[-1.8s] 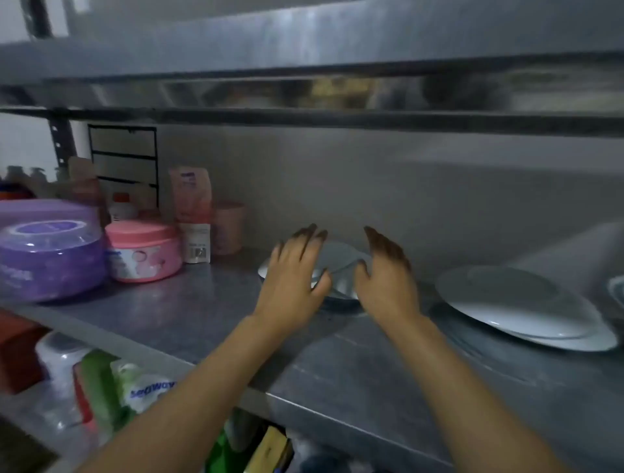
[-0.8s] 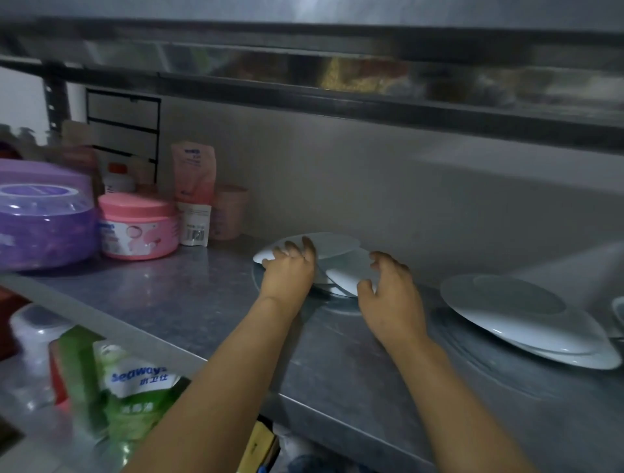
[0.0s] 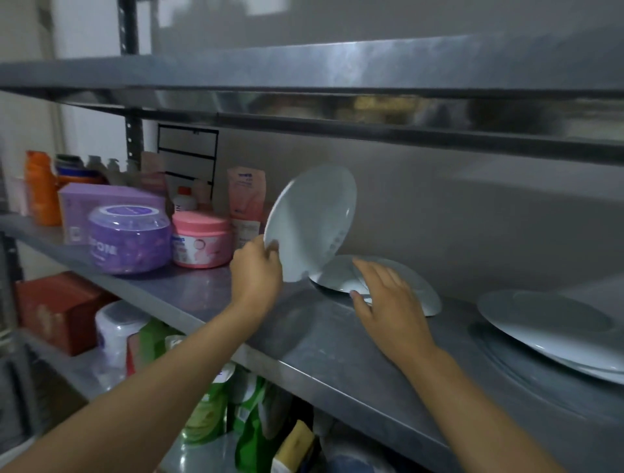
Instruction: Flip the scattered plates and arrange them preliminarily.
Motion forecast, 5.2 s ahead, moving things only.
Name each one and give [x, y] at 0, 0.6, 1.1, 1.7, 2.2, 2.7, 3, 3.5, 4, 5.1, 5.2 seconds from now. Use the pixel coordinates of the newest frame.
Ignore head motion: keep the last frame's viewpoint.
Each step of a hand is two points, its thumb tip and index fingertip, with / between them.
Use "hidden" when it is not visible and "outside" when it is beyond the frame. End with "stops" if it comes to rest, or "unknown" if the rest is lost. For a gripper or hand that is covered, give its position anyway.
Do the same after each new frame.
white oval plate: [310, 222] [283, 279] [270, 304] stops
white round plate: [405, 281] [405, 281] [405, 281] [405, 281] [405, 281] [399, 283] [395, 283] [391, 282] [386, 278] [424, 246] [431, 251]
left hand: [271, 241]/[270, 248] [237, 264]/[240, 280] [246, 266]/[239, 247] [363, 296]/[371, 268] [399, 314]/[410, 279] [416, 321]/[417, 280] [408, 317]/[404, 289] [396, 320]/[410, 283] [403, 314]/[411, 279] [404, 262]/[392, 233] [410, 267]/[396, 239]
right hand: [356, 295]/[357, 262] [342, 319]/[327, 315] [321, 329]/[317, 333] [464, 325]/[442, 295] [479, 324]/[476, 292] [476, 319]/[471, 293] [470, 318]/[464, 297] [466, 317]/[458, 299] [466, 318]/[456, 303] [449, 316]/[450, 273] [460, 316]/[442, 284]

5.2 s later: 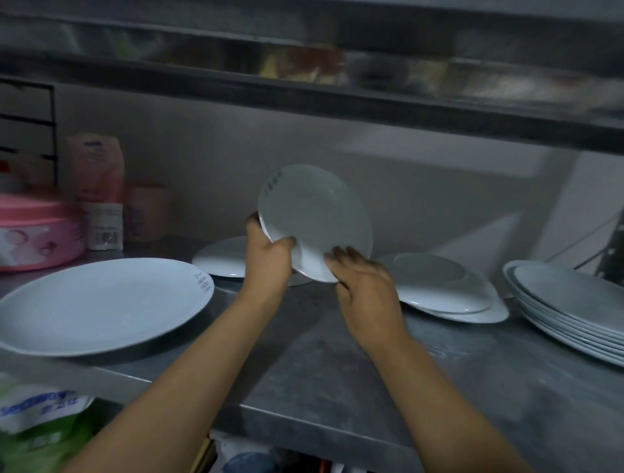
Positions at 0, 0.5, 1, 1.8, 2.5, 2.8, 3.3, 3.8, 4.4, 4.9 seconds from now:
white round plate: [315, 221] [322, 256] [345, 332] [331, 341] stops
white oval plate: [219, 257] [219, 257] [219, 257] [219, 257] [264, 251] [259, 252] [275, 223] [237, 188] [106, 220] outside
left hand: [292, 240]/[275, 210] [276, 228]/[238, 207] [286, 283]/[281, 253] [263, 287]/[262, 272] [284, 283]/[265, 255] [254, 279]/[264, 247] [250, 230]/[266, 210] [173, 176]/[189, 165] [21, 197]/[43, 206] outside
right hand: [345, 285]/[327, 255] [365, 315]/[347, 299] [414, 389]/[384, 381] [365, 285]/[331, 271] [353, 263]/[335, 248] [352, 260]/[335, 248] [351, 262]/[333, 251] [322, 255]/[302, 230] [189, 319]/[141, 283] [113, 340]/[93, 351]

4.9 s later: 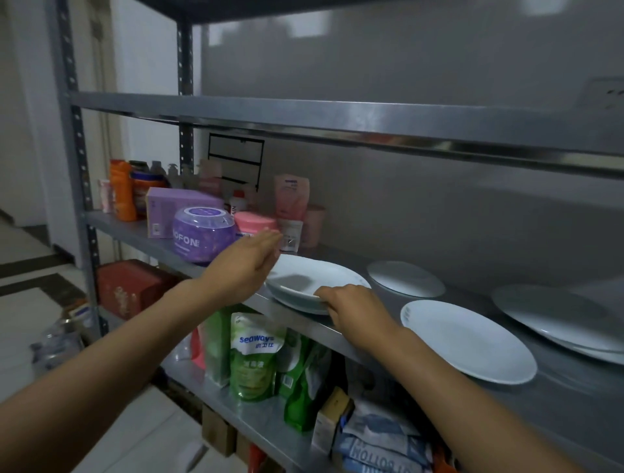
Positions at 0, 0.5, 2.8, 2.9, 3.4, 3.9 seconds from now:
white oval plate: [310, 277] [318, 283] [290, 282] stops
white round plate: [406, 278] [406, 278] [425, 284] [422, 282] [415, 279] [403, 277]
left hand: [279, 249]/[283, 228] [292, 266]/[297, 248] [425, 291]/[416, 279] [422, 294]/[413, 280] [424, 276]/[409, 272] [412, 261]/[386, 256]
right hand: [336, 308]/[330, 312] [328, 312]/[315, 313] [494, 285]/[485, 286] stops

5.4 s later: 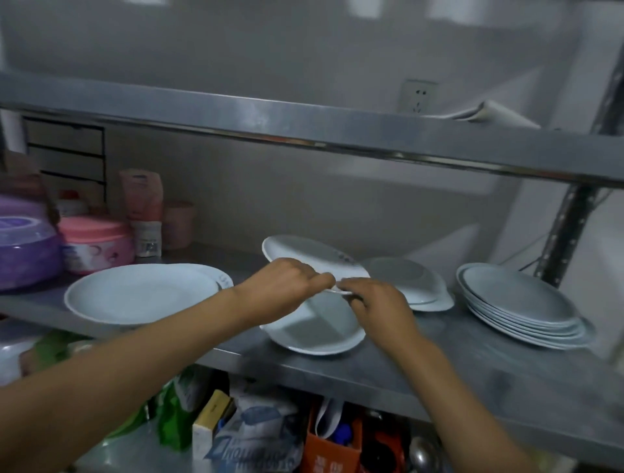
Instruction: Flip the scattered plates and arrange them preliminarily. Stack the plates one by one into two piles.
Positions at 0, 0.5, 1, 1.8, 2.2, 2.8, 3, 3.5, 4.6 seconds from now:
white round plate: [315, 260] [322, 314] [323, 324] [337, 328] stops
white oval plate: [402, 278] [402, 278] [402, 278] [402, 278] [408, 279] [407, 276] [406, 271] [383, 232] [214, 230]
left hand: [295, 288]/[319, 283] [298, 301]/[283, 312] [316, 300]/[299, 311] [383, 294]/[383, 275] [386, 302]/[396, 266] [378, 284]/[384, 269] [365, 300]/[373, 281] [336, 262]/[342, 247] [158, 233]/[164, 242]
right hand: [352, 295]/[337, 279] [364, 344]/[356, 345] [372, 359]/[343, 348] [439, 324]/[432, 295] [439, 319]/[436, 293] [439, 320]/[433, 300] [440, 321]/[434, 302] [444, 323]/[438, 306] [244, 280]/[219, 263]

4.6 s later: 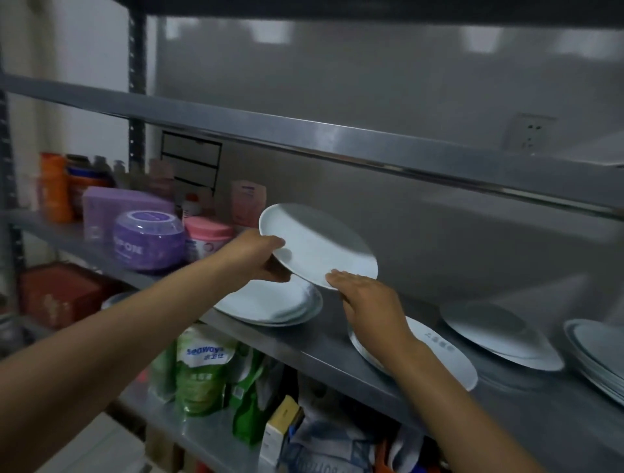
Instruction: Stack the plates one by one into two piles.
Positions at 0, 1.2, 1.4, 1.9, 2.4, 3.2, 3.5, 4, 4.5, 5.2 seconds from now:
white oval plate: [318, 245] [276, 287] stops
white round plate: [490, 329] [490, 329] [490, 329] [490, 329] [501, 331] [496, 319] [497, 309] [472, 265] [418, 273] [400, 312]
left hand: [283, 243]/[284, 251] [308, 278]/[313, 257] [342, 288]/[349, 263] [462, 320]/[457, 309] [499, 357]/[505, 313] [484, 324]/[491, 310] [481, 303]/[481, 296] [452, 262]/[449, 255] [394, 275]/[394, 270] [353, 270]/[350, 282]
right hand: [350, 297]/[329, 278] [356, 310]/[332, 280] [408, 310]/[388, 271] [534, 387]/[527, 346] [556, 382]/[564, 345] [549, 377]/[559, 343] [547, 377]/[555, 342] [552, 377]/[554, 340] [471, 336]/[468, 292] [449, 350]/[444, 354]

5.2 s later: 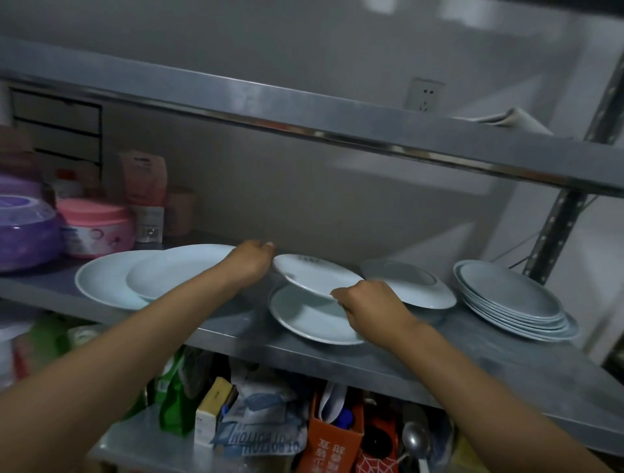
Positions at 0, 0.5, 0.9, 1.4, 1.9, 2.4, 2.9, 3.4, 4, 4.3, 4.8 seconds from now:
white round plate: [317, 277] [315, 288] [322, 289] stops
white oval plate: [409, 283] [409, 283] [409, 283] [409, 283] [416, 282] [417, 281] [437, 262] [423, 242] [334, 219] [229, 216] [146, 253]
left hand: [268, 241]/[267, 254] [299, 247]/[290, 259] [345, 263]/[335, 273] [414, 297]/[424, 259] [405, 308]/[419, 277] [396, 293]/[408, 269] [389, 269]/[404, 250] [376, 249]/[391, 225] [293, 225]/[296, 230] [194, 236]/[201, 224] [62, 227]/[83, 241]
right hand: [361, 305]/[356, 309] [360, 318]/[352, 314] [392, 301]/[371, 294] [465, 338]/[451, 325] [465, 331]/[459, 314] [467, 332]/[459, 334] [463, 330]/[458, 335] [456, 327]/[448, 306] [346, 275]/[343, 238] [255, 286]/[238, 264] [208, 299]/[186, 292]

